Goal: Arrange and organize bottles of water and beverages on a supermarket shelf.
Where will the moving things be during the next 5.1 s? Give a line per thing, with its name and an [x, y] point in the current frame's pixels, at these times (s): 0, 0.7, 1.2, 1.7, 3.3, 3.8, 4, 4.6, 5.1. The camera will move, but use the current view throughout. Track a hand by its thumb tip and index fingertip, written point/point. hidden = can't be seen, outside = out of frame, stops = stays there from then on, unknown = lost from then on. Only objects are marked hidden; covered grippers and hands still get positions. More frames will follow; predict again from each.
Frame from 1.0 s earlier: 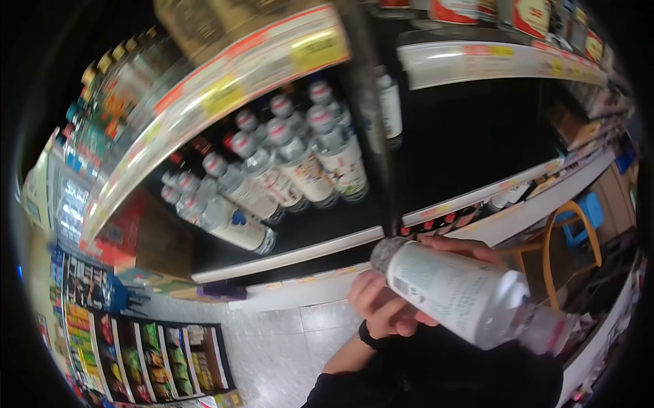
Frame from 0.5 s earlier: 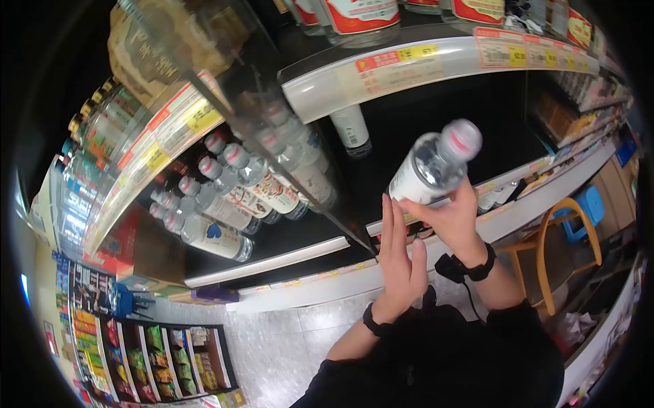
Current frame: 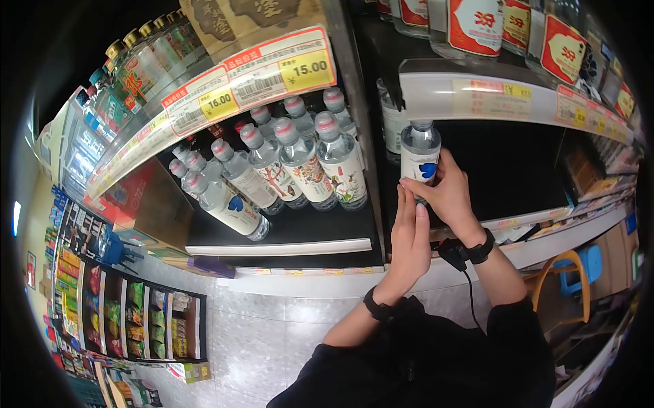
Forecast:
clear water bottle with pink cap and blue-marked white label: [420, 155] [414, 144] [402, 143] stops
clear water bottle with pink cap and blue-marked white label: [230, 208] [230, 208] [230, 208] [230, 208] [413, 317] [463, 200] [429, 172] [418, 165] [412, 168]
left hand: [421, 208]/[405, 184] [411, 187]/[400, 173] [423, 246]/[419, 223] [277, 273]/[276, 261] [360, 366]/[362, 313] [443, 265]/[425, 210] [431, 235]/[404, 195] [419, 213]/[395, 185] [436, 238]/[411, 204]
right hand: [408, 181]/[426, 154] [400, 162]/[418, 136] [411, 178]/[440, 143] [348, 270]/[351, 254] [414, 296]/[384, 275] [433, 229]/[452, 199] [417, 208]/[438, 173] [408, 194]/[424, 165] [434, 218]/[450, 189]

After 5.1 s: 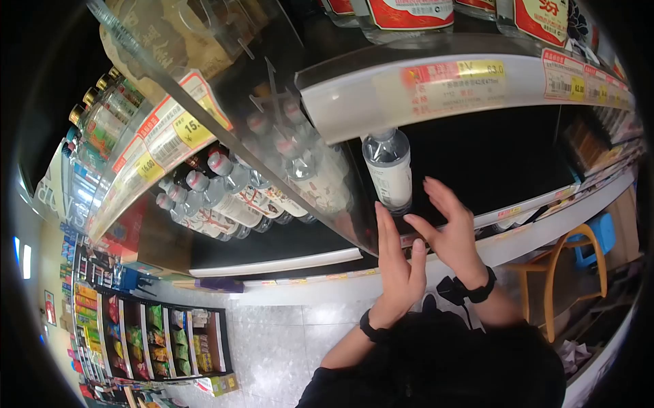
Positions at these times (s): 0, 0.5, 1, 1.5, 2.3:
clear water bottle with pink cap and colorful bird label: [317, 184] [317, 184] [317, 184] [322, 170] [335, 221]
left hand: [417, 242]/[387, 207] [425, 284]/[425, 276] [315, 290]/[320, 286] [275, 256]/[284, 243] [287, 259]/[285, 229]
right hand: [416, 218]/[433, 183] [437, 252]/[439, 244] [327, 285]/[324, 262] [301, 205]/[329, 171] [304, 250]/[316, 231]

